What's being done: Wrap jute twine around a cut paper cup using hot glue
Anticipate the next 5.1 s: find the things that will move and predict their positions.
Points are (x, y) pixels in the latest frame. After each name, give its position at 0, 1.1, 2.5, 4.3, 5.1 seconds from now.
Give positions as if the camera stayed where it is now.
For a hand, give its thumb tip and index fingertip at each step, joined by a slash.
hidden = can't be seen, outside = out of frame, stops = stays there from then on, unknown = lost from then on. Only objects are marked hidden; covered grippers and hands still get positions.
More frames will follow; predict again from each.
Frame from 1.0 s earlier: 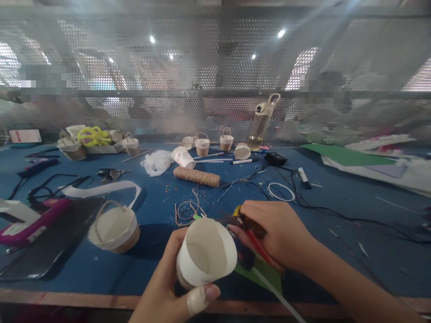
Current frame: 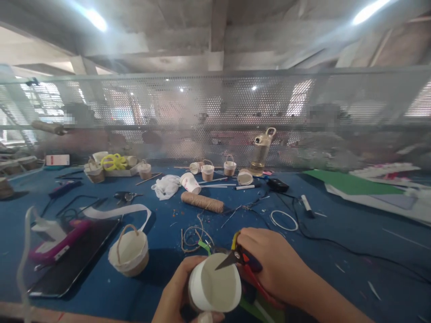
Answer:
white paper cup with red print and twine-wrapped base: (214, 284) (214, 287) (217, 294) (218, 297) (215, 290)
left hand: (218, 317)/(206, 263) (220, 315)/(211, 264) (223, 318)/(216, 269) (219, 320)/(211, 266) unknown

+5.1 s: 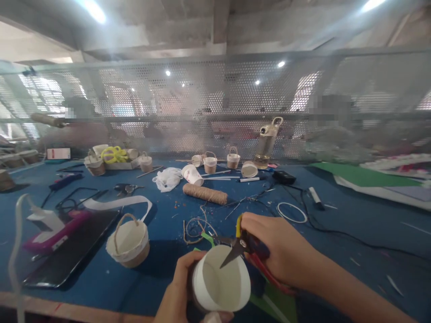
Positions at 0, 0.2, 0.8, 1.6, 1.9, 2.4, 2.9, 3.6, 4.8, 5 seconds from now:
white paper cup with red print and twine-wrapped base: (221, 283) (220, 282) (223, 288) (217, 282) (213, 277) (204, 266) (206, 265) stops
scissors with red and yellow handles: (242, 244) (241, 245) (243, 249) (247, 237) (245, 238) (247, 244) (241, 253) (239, 256) stops
right hand: (249, 244)/(250, 244) (251, 246)/(248, 246) (251, 244)/(249, 244) (240, 240)/(255, 244) (239, 237)/(254, 245) (245, 243)/(255, 250) (249, 252)/(248, 251) (255, 254)/(249, 254) (253, 253)/(247, 254) (256, 253)/(247, 254)

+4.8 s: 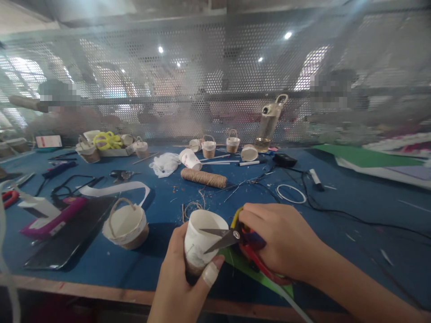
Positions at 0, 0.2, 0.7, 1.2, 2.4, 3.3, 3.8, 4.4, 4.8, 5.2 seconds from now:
scissors with red and yellow handles: (237, 234) (237, 235) (241, 230) (238, 236) (237, 238) (243, 227) (236, 220) stops
left hand: (215, 249)/(200, 226) (214, 249)/(200, 225) (213, 250)/(197, 224) (209, 247)/(192, 222) (212, 248)/(199, 224) (212, 248)/(198, 223) (211, 249)/(194, 224) (209, 254)/(187, 225) (208, 254)/(184, 225) (208, 256)/(187, 228)
right hand: (252, 233)/(246, 234) (256, 233)/(246, 233) (252, 233)/(252, 238) (255, 236)/(246, 236) (251, 235)/(246, 236) (249, 228)/(253, 234) (244, 226)/(244, 225) stops

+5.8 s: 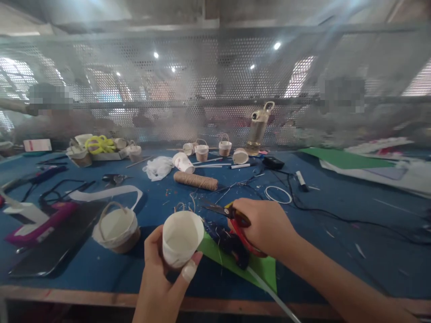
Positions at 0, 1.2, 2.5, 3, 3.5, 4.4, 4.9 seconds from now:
white paper cup with red print and twine-wrapped base: (182, 240) (191, 244) (182, 242) (184, 245) (186, 248) (194, 248) (196, 244)
scissors with red and yellow handles: (229, 212) (222, 235) (220, 229) (221, 228) (223, 229) (228, 234) (227, 235)
left hand: (194, 249)/(169, 229) (198, 249)/(184, 227) (187, 245)/(169, 224) unknown
right hand: (235, 218)/(235, 220) (243, 232)/(233, 232) (232, 238)/(228, 235) (236, 238)/(231, 237) (237, 235)/(235, 238) (238, 234)/(235, 235) (243, 234)/(237, 233)

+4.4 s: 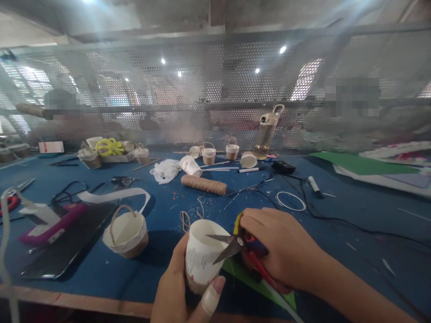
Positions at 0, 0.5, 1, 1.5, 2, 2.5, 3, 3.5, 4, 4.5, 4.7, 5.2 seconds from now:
scissors with red and yellow handles: (241, 242) (241, 243) (243, 244) (238, 240) (241, 244) (238, 240) (239, 241) (242, 243) (253, 213) (283, 187) (280, 194) (268, 202)
left hand: (213, 267)/(197, 233) (210, 263)/(196, 230) (211, 263)/(194, 231) (208, 262)/(193, 230) (208, 264)/(195, 230) (208, 261)/(192, 229) (208, 261)/(191, 229) (206, 263)/(192, 230) (211, 261)/(193, 230) (208, 264)/(189, 236) (210, 269)/(200, 235) (198, 269)/(195, 236)
right hand: (252, 242)/(250, 243) (257, 243)/(251, 242) (255, 243)/(253, 244) (253, 243)/(251, 243) (263, 243)/(254, 244) (248, 243)/(251, 243) (254, 244)/(249, 242) (263, 246)/(255, 244) (252, 216)/(265, 229) (287, 201)/(291, 197) (287, 204)/(289, 197) (271, 187)/(275, 193)

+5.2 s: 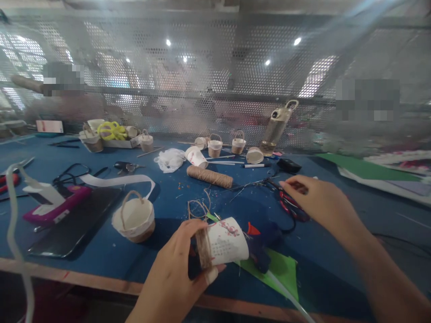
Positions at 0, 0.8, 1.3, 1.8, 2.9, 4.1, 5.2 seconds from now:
white paper cup with red print and twine-wrapped base: (222, 243) (218, 253) (215, 260) (214, 265) (212, 230) (215, 238) (214, 237)
small twine cup basket with white trim and handle: (135, 220) (135, 220) hidden hidden (125, 214) stops
left hand: (207, 257)/(208, 226) (192, 258)/(201, 234) (190, 257)/(204, 238) (187, 258)/(207, 241) (197, 254)/(200, 230) (198, 251)/(202, 226) (201, 250)/(201, 226)
right hand: (283, 183)/(285, 189) (140, 228)/(142, 224) unknown

